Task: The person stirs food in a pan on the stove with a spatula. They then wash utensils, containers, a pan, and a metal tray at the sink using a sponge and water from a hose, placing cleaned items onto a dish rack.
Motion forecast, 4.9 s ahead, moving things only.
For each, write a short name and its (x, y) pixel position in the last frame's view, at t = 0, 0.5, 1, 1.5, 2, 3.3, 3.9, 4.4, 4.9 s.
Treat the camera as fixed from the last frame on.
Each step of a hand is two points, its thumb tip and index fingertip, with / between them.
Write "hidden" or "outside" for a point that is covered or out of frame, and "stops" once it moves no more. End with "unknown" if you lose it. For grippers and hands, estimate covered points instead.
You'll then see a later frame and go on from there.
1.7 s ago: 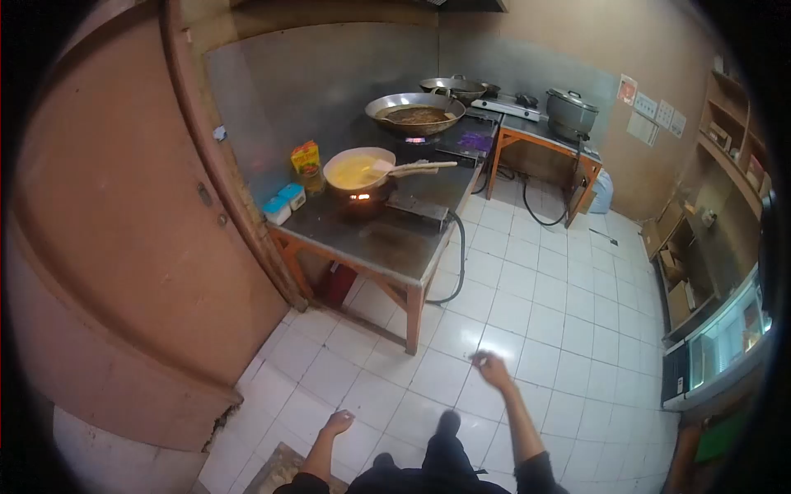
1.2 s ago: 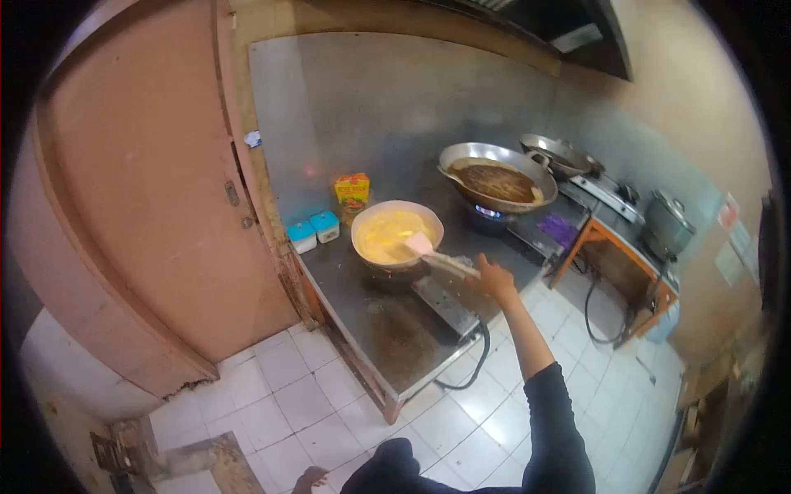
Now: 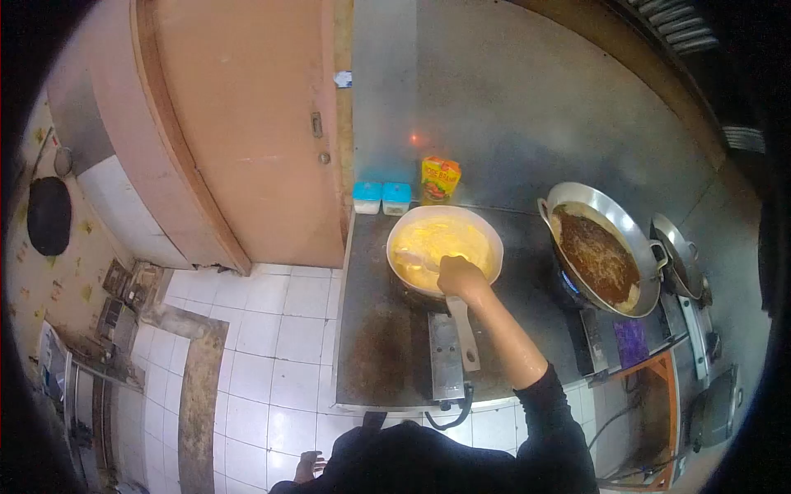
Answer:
pale pink spatula: (428, 264) (428, 236) (490, 243) (468, 278) (449, 245) (484, 241) (496, 221) (493, 255) (495, 239)
left hand: (319, 457)/(318, 451) (323, 421)/(323, 433) (446, 418)/(437, 419) (448, 407)/(447, 409) (447, 415)/(444, 412) (345, 448)/(344, 447) (345, 447)/(345, 447) (350, 437)/(350, 436) (347, 443)/(346, 442)
right hand: (448, 276)/(446, 273) (439, 240)/(441, 239) (515, 240)/(533, 239) (483, 279)/(484, 271) (469, 243)/(475, 243) (500, 239)/(503, 234) (501, 215)/(514, 210) (498, 274)/(501, 272) (505, 245)/(500, 232)

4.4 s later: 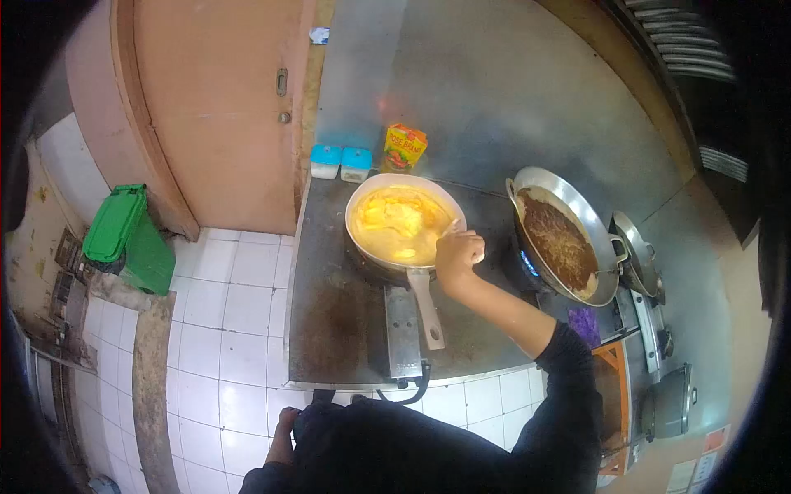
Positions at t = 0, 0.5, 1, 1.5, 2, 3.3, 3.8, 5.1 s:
pale pink spatula: (455, 232) (458, 216) (434, 182) (450, 192) (454, 254) (442, 208) (424, 256) (450, 258)
left hand: (301, 415)/(301, 414) (299, 422)/(297, 420) (301, 431)/(300, 430) (300, 429)/(300, 428) (298, 428)/(298, 426) (293, 416)/(294, 415) stops
right hand: (461, 252)/(463, 250) (469, 224)/(465, 210) (446, 184)/(427, 183) (475, 188)/(458, 187) (483, 249)/(491, 252) (450, 200)/(450, 203) (437, 253)/(441, 250) (471, 244)/(472, 245)

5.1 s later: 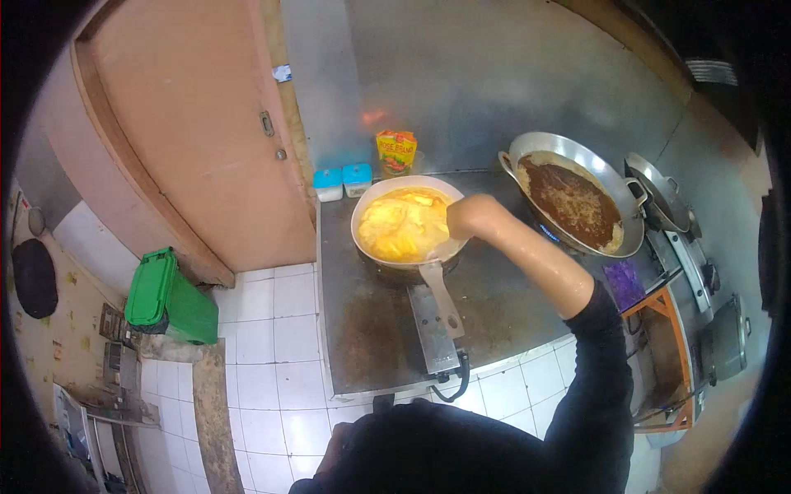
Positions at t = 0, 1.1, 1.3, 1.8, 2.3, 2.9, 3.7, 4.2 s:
pale pink spatula: (447, 247) (432, 187) (453, 227) (422, 227) (412, 194) (437, 242) (383, 213) (430, 187)
right hand: (464, 227)/(467, 228) (453, 180)/(452, 176) (472, 209)/(478, 208) (429, 226)/(438, 219) (423, 188)/(428, 182) (458, 229)/(461, 232) (386, 202)/(385, 201) (423, 183)/(423, 185)

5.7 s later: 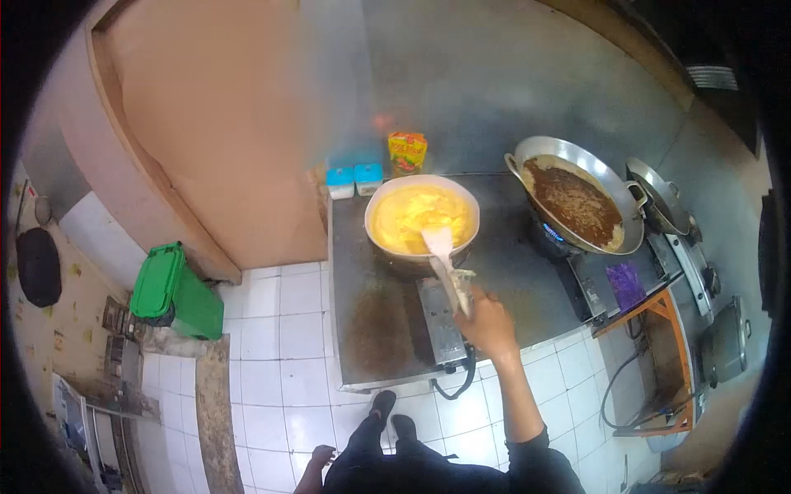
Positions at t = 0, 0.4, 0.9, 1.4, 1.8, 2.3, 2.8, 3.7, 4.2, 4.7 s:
pale pink spatula: (450, 269) (427, 283) hidden hidden hidden hidden hidden hidden hidden hidden
steel wool scourer: hidden hidden hidden hidden hidden (109, 443) (113, 439) (66, 412) stops
left hand: (335, 452)/(336, 449) (310, 487)/(310, 489) outside outside (118, 493)/(119, 491) unknown
right hand: (462, 317)/(475, 291) (439, 321)/(490, 287) (189, 420)/(188, 402) (121, 401)/(122, 400) (69, 421)/(71, 422) (111, 443)/(114, 449) (112, 444)/(115, 441) (111, 428)/(113, 425) unknown

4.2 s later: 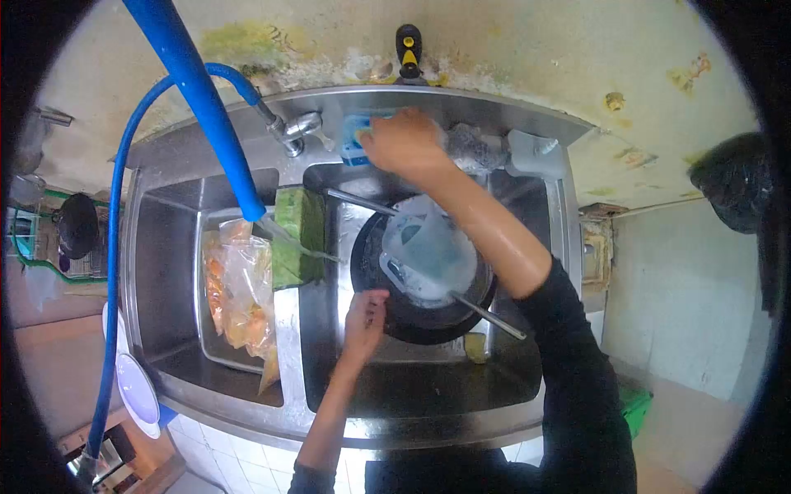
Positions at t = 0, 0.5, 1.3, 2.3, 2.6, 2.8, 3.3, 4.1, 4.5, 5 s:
yellow-green sponge: (365, 133) (406, 131) (459, 252) (490, 232) (448, 256) (419, 272) (422, 281) (426, 296) hidden hidden
clear plastic measuring jug: (424, 249) (424, 245) (438, 272) (440, 262) (454, 292) (458, 286) (451, 288) (448, 298) (422, 333) (451, 359)
left hand: (389, 307)/(383, 295) (416, 242)/(403, 241) (410, 267)/(412, 279) (383, 288)/(408, 274) (401, 271)/(398, 260) (443, 294)/(422, 285) (422, 292)/(422, 280) (411, 304)/(419, 294) (392, 343)/(385, 331) (424, 318)/(421, 314)
right hand: (373, 142)/(381, 133) (408, 140)/(412, 121) (449, 272)/(451, 245) (491, 219)/(486, 229) (454, 288)/(444, 293) (437, 290)/(430, 287) (434, 290)/(433, 280) (414, 307)/(422, 280) (410, 339)/(405, 327) (476, 371)/(483, 370)

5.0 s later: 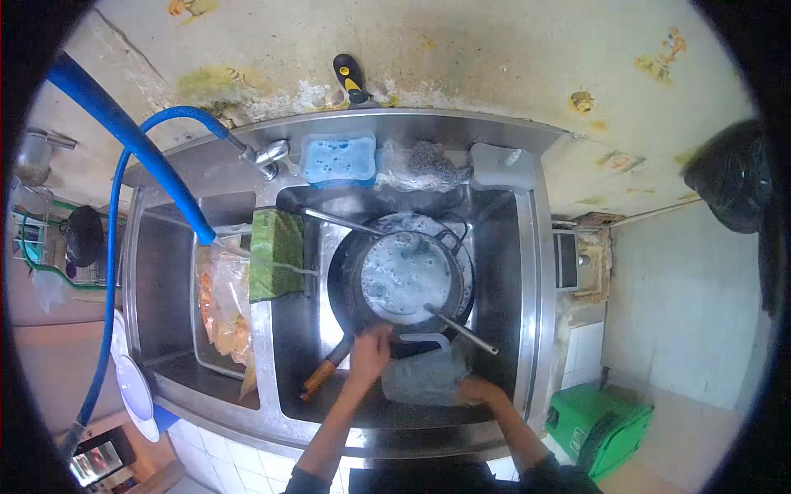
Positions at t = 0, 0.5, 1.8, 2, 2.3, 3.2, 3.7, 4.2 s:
yellow-green sponge: hidden hidden (413, 307) (440, 249) (458, 248) (362, 288) (372, 319) (397, 357)
clear plastic measuring jug: (425, 374) (447, 369) stops
perforated metal skimmer: (440, 316) (449, 325) (383, 289) (404, 308) (412, 291) (398, 278) (377, 281) (308, 270)
left hand: (388, 333)/(387, 329) (445, 296)/(424, 291) (396, 337)/(396, 342) (407, 357)/(405, 361) (399, 326)/(371, 303) (397, 342)/(397, 345) (369, 318)/(378, 331) (319, 281)/(333, 287)
right hand: (453, 387)/(462, 386) (482, 338)/(496, 346) (391, 307)/(393, 283) (430, 247)/(424, 246) (444, 236)/(451, 245) (367, 297)/(364, 270) (368, 322)/(362, 304) (389, 363)/(394, 351)

